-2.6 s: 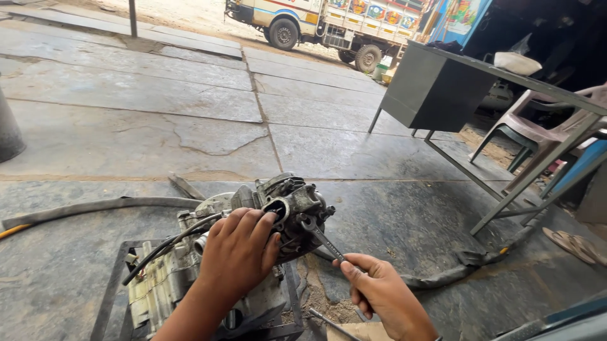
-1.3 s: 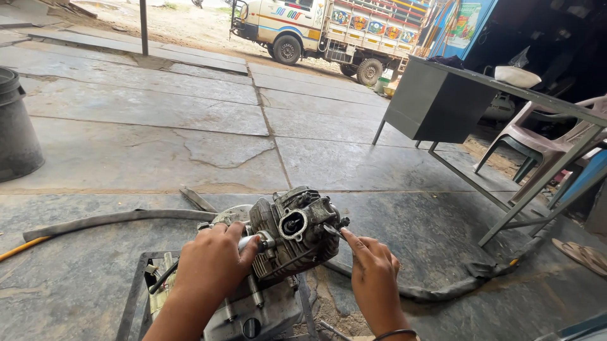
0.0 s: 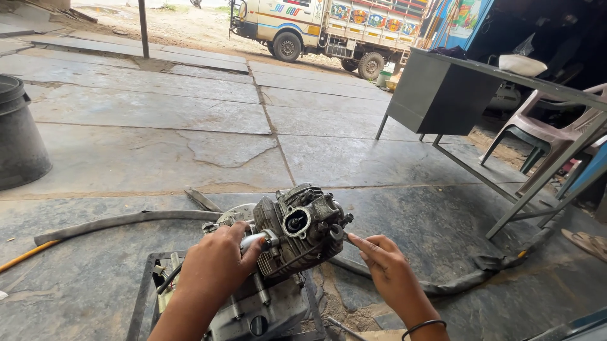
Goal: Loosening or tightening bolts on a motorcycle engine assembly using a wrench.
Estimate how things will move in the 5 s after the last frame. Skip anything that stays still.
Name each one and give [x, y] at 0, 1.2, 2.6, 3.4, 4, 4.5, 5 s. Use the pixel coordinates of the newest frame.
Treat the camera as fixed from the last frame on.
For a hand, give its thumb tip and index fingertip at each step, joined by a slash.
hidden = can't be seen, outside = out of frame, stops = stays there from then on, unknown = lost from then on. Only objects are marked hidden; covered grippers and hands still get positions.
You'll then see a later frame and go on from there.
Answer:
steel open-ended wrench: [353, 240] [340, 266] hidden [357, 243] [339, 247] [342, 274] [337, 269]
left hand: [259, 241]/[241, 225] [256, 238]/[240, 232] [268, 234]/[252, 215] [282, 232]/[265, 228] [281, 230]/[263, 231] [280, 230]/[263, 233] [285, 232]/[269, 231]
right hand: [361, 256]/[349, 235] [334, 243]/[331, 238] [322, 288]/[318, 277] [342, 247]/[341, 227] [341, 251]/[339, 235] [336, 245]/[332, 244] [347, 240]/[336, 239]

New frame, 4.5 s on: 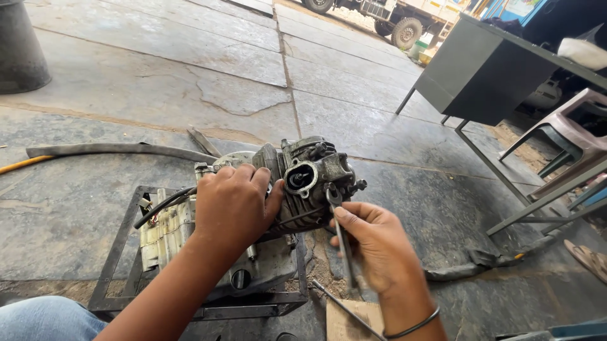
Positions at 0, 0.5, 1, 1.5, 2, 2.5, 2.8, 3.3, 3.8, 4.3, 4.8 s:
steel open-ended wrench: [343, 242] [339, 235] [351, 202] [350, 206] [306, 238] [360, 205] [358, 199] [368, 203] [364, 220] [372, 206] [375, 220]
right hand: [342, 209]/[337, 208] [357, 205]/[343, 202] [348, 197]/[349, 202] [341, 197]/[344, 207] [325, 210]/[308, 212] [356, 202]/[359, 192] [351, 201]/[353, 191] [351, 204]/[348, 186] [354, 222]/[361, 193] [354, 206]/[350, 184] [359, 220]/[365, 190]

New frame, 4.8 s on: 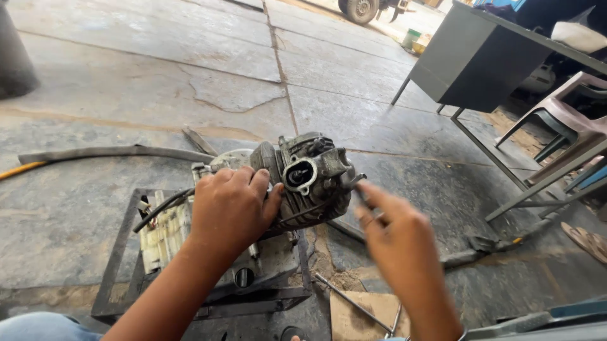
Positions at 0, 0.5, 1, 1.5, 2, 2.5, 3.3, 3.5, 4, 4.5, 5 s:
steel open-ended wrench: [374, 210] [366, 198] [344, 217] [368, 201] [342, 225] [361, 197] [357, 187] [365, 184] [352, 219] [353, 224] [350, 228]
right hand: [358, 211]/[363, 181] [349, 202]/[344, 178] [335, 221]/[339, 187] [361, 202]/[354, 180] [338, 231]/[339, 193] [363, 205]/[353, 180] [368, 203]/[360, 183] [370, 203]/[365, 188] [341, 219]/[341, 192] [359, 207]/[355, 190] [341, 198]/[340, 201]

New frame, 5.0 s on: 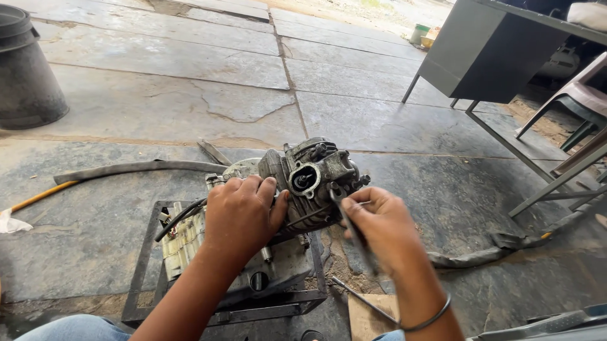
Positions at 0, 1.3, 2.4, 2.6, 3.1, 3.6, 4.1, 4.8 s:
steel open-ended wrench: [354, 230] [393, 273] [360, 201] [364, 206] [354, 222] [297, 215] [274, 192] [294, 152]
left hand: [285, 193]/[270, 183] [284, 200]/[269, 189] [285, 200]/[272, 188] [286, 203]/[274, 190] [285, 197]/[273, 184] [283, 212]/[275, 196] [282, 194]/[285, 203] [291, 136]/[278, 123]
right hand: [343, 201]/[343, 205] [390, 275]/[381, 271] [361, 196]/[364, 205] [356, 201]/[366, 212] [354, 225]/[353, 230] [311, 202]/[310, 210] [299, 190]/[294, 199] [337, 200]/[334, 200]

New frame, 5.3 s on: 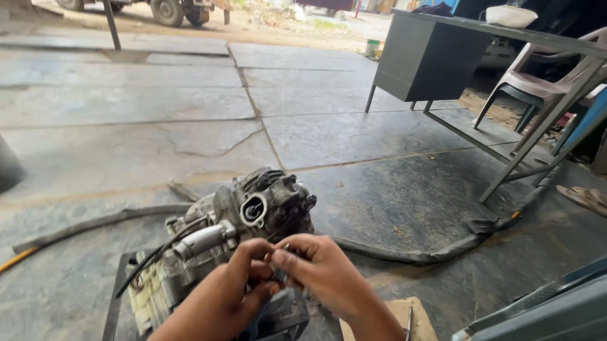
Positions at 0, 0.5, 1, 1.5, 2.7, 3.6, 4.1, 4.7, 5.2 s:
steel open-ended wrench: [280, 268] [349, 209] [336, 209] [326, 218] [342, 215] [299, 247] [260, 233] [333, 178] [302, 271]
left hand: [272, 285]/[271, 247] [221, 249]/[212, 227] [227, 252]/[217, 227] [228, 251]/[220, 232] [215, 253]/[208, 236] [296, 308]/[286, 282] [238, 253]/[232, 243] [329, 179]/[326, 180] [304, 255]/[298, 241]
right hand: [279, 256]/[273, 256] [379, 204]/[371, 209] [367, 202]/[358, 208] [347, 219]/[347, 235] [362, 208]/[358, 218] [306, 249]/[303, 269] [261, 232]/[252, 248] [355, 215]/[343, 221] [296, 295]/[297, 291]

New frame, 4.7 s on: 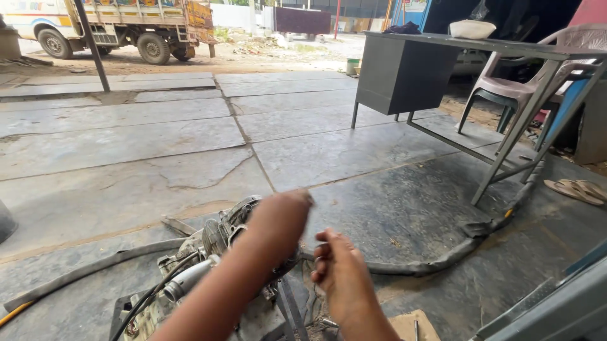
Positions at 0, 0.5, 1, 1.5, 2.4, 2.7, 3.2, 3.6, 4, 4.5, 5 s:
steel open-ended wrench: [305, 201] [282, 296] [326, 232] [318, 243] [262, 278] [217, 251] [316, 200] [324, 230] [312, 244] [307, 229] [296, 273]
left hand: [301, 202]/[299, 203] [280, 279]/[275, 267] [202, 276]/[186, 263] [211, 278]/[202, 269] [220, 278]/[212, 271] [202, 277]/[185, 256] [180, 270]/[171, 267] [213, 274]/[206, 267] [220, 279]/[213, 271] [264, 250]/[261, 230] [255, 259]/[253, 234]
right hand: [329, 233]/[319, 241] [278, 320]/[279, 317] [334, 229]/[337, 228] [324, 241]/[326, 241] [252, 274]/[256, 267] [229, 253]/[232, 242] [314, 183]/[316, 192] [328, 219]/[308, 223] [320, 233]/[306, 235] [313, 220]/[303, 232] [280, 254]/[274, 255]

